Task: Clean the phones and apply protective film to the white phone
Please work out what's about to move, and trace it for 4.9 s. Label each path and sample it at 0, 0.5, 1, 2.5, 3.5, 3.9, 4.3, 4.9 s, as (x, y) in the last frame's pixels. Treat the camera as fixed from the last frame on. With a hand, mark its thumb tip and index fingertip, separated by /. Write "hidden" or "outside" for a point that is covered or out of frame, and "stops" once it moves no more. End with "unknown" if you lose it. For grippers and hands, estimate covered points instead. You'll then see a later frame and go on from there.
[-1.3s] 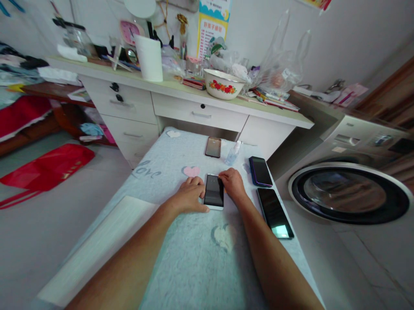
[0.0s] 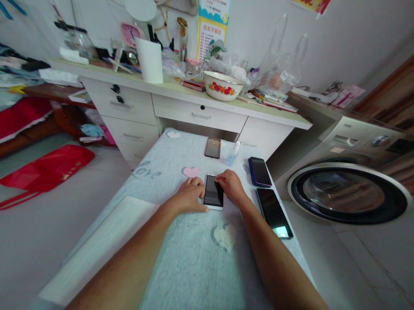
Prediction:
right hand: (219, 180)/(215, 181) (216, 178)/(213, 179) (212, 197)/(208, 200) (212, 186)/(208, 188) (213, 181)/(210, 183) (212, 173)/(210, 174) (208, 181)/(206, 183) (207, 200)/(203, 203)

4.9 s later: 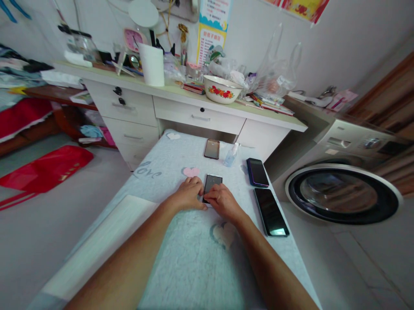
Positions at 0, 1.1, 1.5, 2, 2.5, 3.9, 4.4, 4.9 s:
white smartphone: (212, 189) (214, 190) (214, 186) (214, 185) (222, 189) (218, 191) stops
left hand: (204, 209)/(201, 196) (205, 206)/(203, 194) (204, 199)/(205, 190) (206, 196)/(206, 189) (209, 199)/(214, 194) (208, 202)/(209, 199) stops
right hand: (206, 200)/(202, 202) (222, 189)/(219, 189) (222, 189)/(219, 188) (223, 188)/(220, 188) (239, 182)/(235, 178) (226, 190)/(220, 187) (221, 194)/(214, 190) (221, 193)/(215, 189)

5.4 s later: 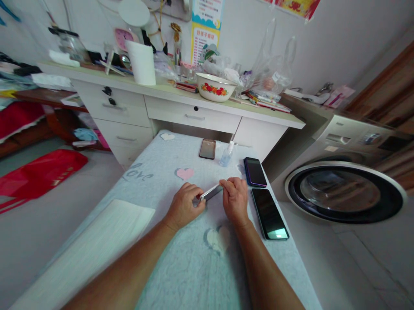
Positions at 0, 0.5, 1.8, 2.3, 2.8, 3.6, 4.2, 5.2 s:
right hand: (226, 186)/(219, 183) (214, 194)/(207, 190) (205, 197)/(199, 195) (220, 188)/(214, 185) (232, 180)/(225, 177) (230, 182)/(225, 183) stops

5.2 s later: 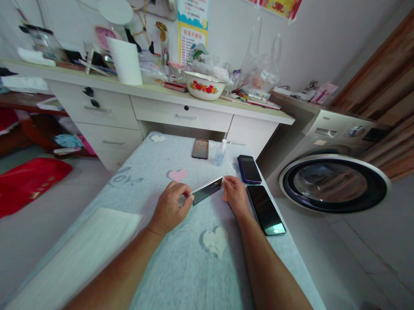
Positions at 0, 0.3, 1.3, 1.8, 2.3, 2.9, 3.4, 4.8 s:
right hand: (225, 181)/(221, 180) (227, 178)/(223, 177) (226, 184)/(222, 185) (228, 178)/(223, 176) (222, 183)/(216, 180) (211, 190)/(205, 187) (194, 200)/(186, 195) (207, 193)/(199, 189)

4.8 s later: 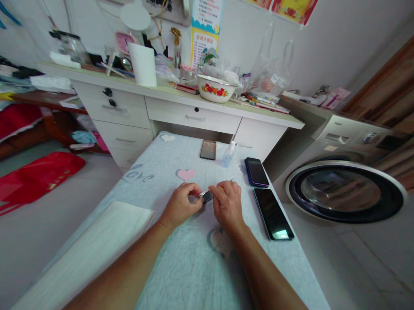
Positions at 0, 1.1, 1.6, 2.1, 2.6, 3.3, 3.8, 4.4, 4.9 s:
white smartphone: (209, 195) (216, 192) (217, 191) (216, 192) (216, 192) (216, 192) (210, 195) (218, 188) (213, 194)
right hand: (216, 193)/(208, 189) (234, 182)/(228, 179) (236, 181)/(232, 180) (234, 187)/(231, 190) (236, 182)/(232, 181) (232, 183)/(227, 180) (217, 192)/(211, 189) (206, 197)/(198, 191) (224, 188)/(217, 185)

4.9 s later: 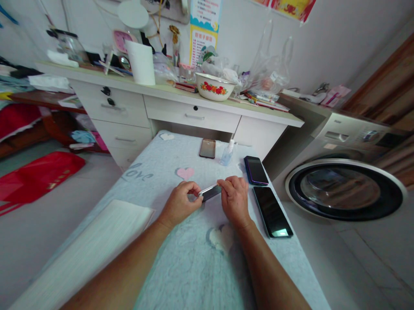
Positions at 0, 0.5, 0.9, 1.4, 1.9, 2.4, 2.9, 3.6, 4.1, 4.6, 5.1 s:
left hand: (199, 198)/(199, 197) (199, 198)/(198, 197) (199, 198)/(198, 197) (199, 198)/(199, 196) (199, 198)/(199, 196) (199, 198)/(199, 197) (199, 198)/(199, 197) (199, 198)/(199, 197) (201, 197)/(202, 197) (205, 199)/(204, 197) (208, 194)/(207, 187)
right hand: (223, 186)/(216, 183) (205, 196)/(196, 190) (208, 193)/(201, 190) (229, 182)/(223, 179) (234, 178)/(229, 176) (234, 182)/(228, 181) (233, 186)/(229, 190) (233, 185)/(228, 188) (243, 178)/(238, 176) (238, 180)/(232, 175) (229, 183)/(222, 178)

